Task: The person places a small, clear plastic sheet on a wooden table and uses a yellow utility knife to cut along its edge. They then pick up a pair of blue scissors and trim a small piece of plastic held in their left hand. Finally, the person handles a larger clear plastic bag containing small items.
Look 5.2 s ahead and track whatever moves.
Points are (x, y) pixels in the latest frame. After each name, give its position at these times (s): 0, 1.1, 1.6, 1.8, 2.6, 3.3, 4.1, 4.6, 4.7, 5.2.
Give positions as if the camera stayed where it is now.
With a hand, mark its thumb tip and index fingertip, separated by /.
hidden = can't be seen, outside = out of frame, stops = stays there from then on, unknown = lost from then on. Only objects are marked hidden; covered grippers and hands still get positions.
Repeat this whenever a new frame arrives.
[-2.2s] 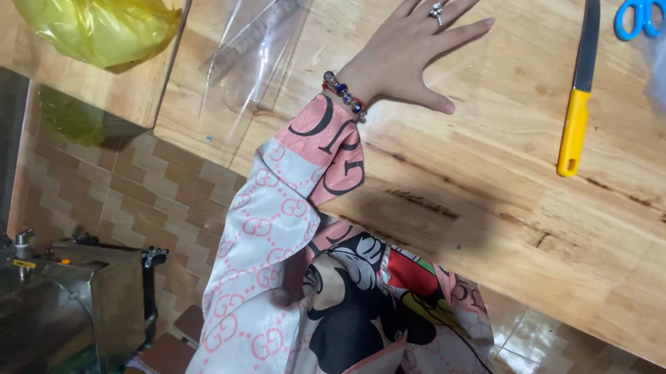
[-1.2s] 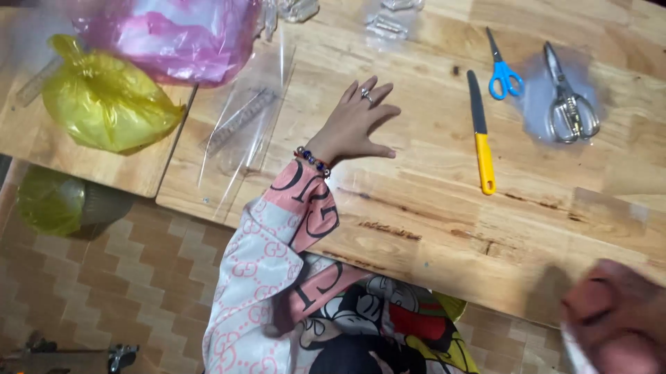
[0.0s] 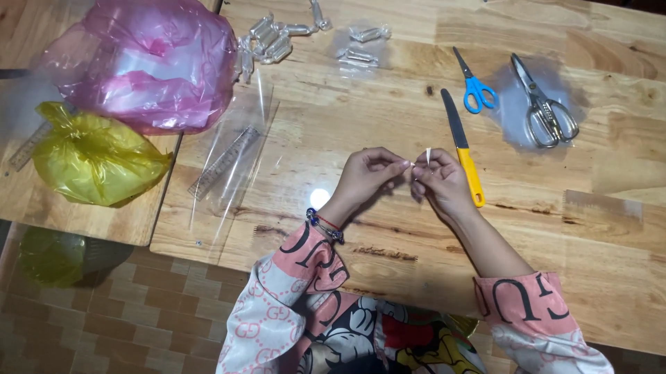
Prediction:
blue-handled scissors: (473, 85) (473, 85) (473, 85) (473, 85) (472, 81) (494, 164) (465, 158) (427, 193) stops
small clear plastic sheet: (416, 164) (410, 161) (401, 159) (401, 156) (396, 158) (413, 162) (408, 171) (408, 160) (409, 159) (412, 165)
left hand: (405, 166)/(404, 162) (397, 153)/(406, 142) (394, 154)/(403, 141) (393, 152)/(401, 138) (389, 152)/(397, 133) (426, 187)/(428, 157) (416, 177)/(422, 149) (403, 175)/(396, 137) (405, 179)/(400, 142) (411, 184)/(406, 155)
right hand: (413, 171)/(420, 160) (438, 152)/(432, 148) (487, 94)/(494, 92) (496, 87)/(503, 83) (481, 100)/(485, 98) (452, 175)/(454, 174) (427, 168)/(429, 169) (415, 214)/(409, 205) (412, 218)/(405, 206) (410, 221)/(405, 221)

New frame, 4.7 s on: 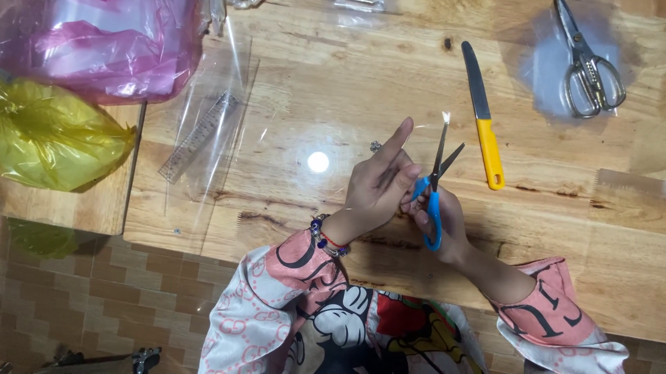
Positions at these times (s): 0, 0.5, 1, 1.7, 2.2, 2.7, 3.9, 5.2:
blue-handled scissors: (434, 181) (433, 187) (434, 189) (432, 189) (432, 189) (432, 186) (424, 197) (445, 179)
small clear plastic sheet: (418, 145) (421, 152) (423, 155) (425, 152) (424, 153) (423, 153) (384, 123) (437, 160)
left hand: (413, 169)/(407, 123) (420, 175)/(415, 140) (420, 179)/(420, 144) (422, 180)/(419, 142) (418, 178)/(415, 143) (418, 179)/(413, 145) (391, 152)/(371, 101) (427, 184)/(429, 152)
right hand: (418, 210)/(410, 192) (415, 216)/(409, 212) (417, 213)/(411, 214) (408, 212)/(409, 218) (407, 207)/(413, 218) (409, 210)/(409, 216) (411, 231)/(404, 225) (429, 203)/(425, 211)

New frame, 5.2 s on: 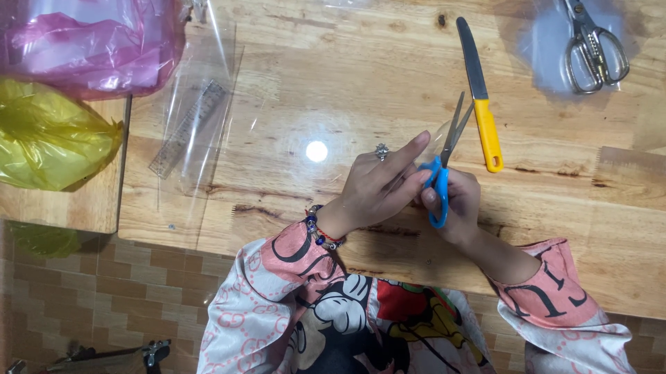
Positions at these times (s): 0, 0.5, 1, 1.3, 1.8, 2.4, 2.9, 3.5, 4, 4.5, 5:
blue-handled scissors: (442, 163) (441, 163) (491, 118) (489, 129) (434, 165) (445, 160) (513, 126) (534, 120) (544, 115) (431, 167) (447, 160)
small clear plastic sheet: (432, 143) (430, 142) (409, 133) (421, 133) (420, 135) (431, 137) (433, 140) (435, 157) (441, 150) (400, 131) (422, 138)
left hand: (423, 170)/(423, 136) (422, 167)/(423, 132) (407, 157)/(393, 102) (415, 163)/(402, 114) (416, 166)/(404, 116) (421, 169)/(415, 124) (426, 172)/(419, 116) (432, 179)/(443, 127) (430, 173)/(438, 121) (411, 157)/(393, 91) (425, 169)/(417, 110)
right hand: (425, 188)/(422, 197) (419, 185)/(419, 197) (478, 135)/(442, 139) (468, 154)/(442, 143) (418, 194)/(410, 185) (426, 186)/(417, 188) (479, 150)/(453, 124) (469, 138)/(471, 139) (485, 123)/(486, 134) (444, 201)/(395, 189) (451, 197)/(411, 174)

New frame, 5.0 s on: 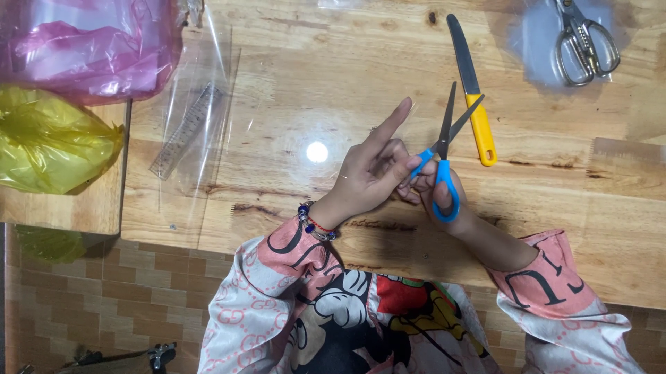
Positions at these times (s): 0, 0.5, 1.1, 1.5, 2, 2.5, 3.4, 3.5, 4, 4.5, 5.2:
blue-handled scissors: (440, 154) (437, 154) (432, 153) (432, 153) (432, 151) (481, 120) (506, 88) (512, 86) stops
small clear plastic sheet: (411, 131) (412, 132) (412, 129) (414, 136) (416, 134) (406, 127) (400, 125) (403, 123) (385, 103) outside hidden
left hand: (415, 162)/(405, 103) (413, 162)/(406, 107) (410, 159)/(401, 108) (411, 159)/(406, 111) (414, 159)/(409, 113) (407, 152)/(388, 92) (412, 155)/(391, 89) (417, 159)/(398, 91) (402, 110)/(405, 93) outside outside
right hand: (444, 189)/(405, 169) (431, 185)/(406, 168) (420, 181)/(406, 172) (416, 176)/(407, 180) (414, 172)/(410, 187) (460, 138)/(432, 140) (532, 102)/(520, 91) (524, 85)/(518, 73) (408, 112)/(404, 105) outside outside

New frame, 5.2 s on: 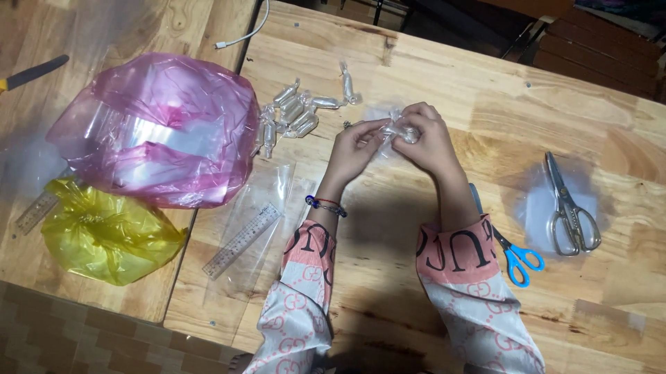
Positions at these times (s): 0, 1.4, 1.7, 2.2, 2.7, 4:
clear-wrapped candy: (399, 132) (393, 144) (387, 142) (382, 152) stops
left hand: (385, 136)/(388, 119) (359, 129)/(355, 107) (342, 130)/(346, 117) (487, 301)/(451, 263) outside (331, 334)/(331, 317)
right hand: (396, 140)/(397, 129) (398, 152)/(393, 138) (392, 150)/(389, 138) (555, 83)/(539, 88) outside (299, 258)/(301, 232)

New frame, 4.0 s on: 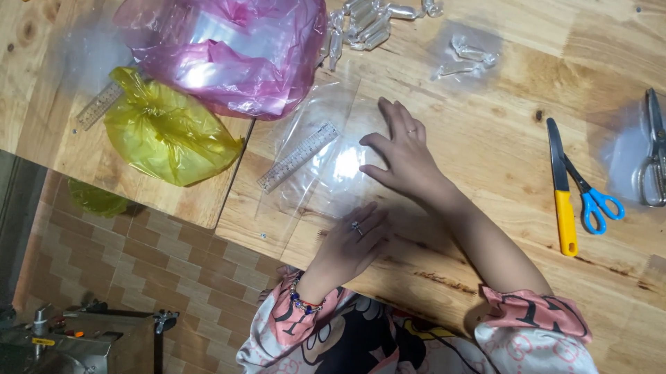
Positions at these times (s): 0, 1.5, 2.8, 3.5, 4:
small metal ruler: (298, 157) hidden hidden (314, 132) (289, 131)
large clear plastic sheet: (307, 156) (330, 157) (330, 157) (325, 152) (310, 159)
left hand: (390, 246)/(391, 230) (319, 194)/(328, 179) (297, 185)/(311, 167) (318, 187)/(316, 164) (289, 179)/(290, 161)
right hand: (359, 170)/(363, 144) (359, 180)/(361, 159) (359, 169)/(363, 168) (371, 144)/(372, 128) (389, 148)/(393, 141)

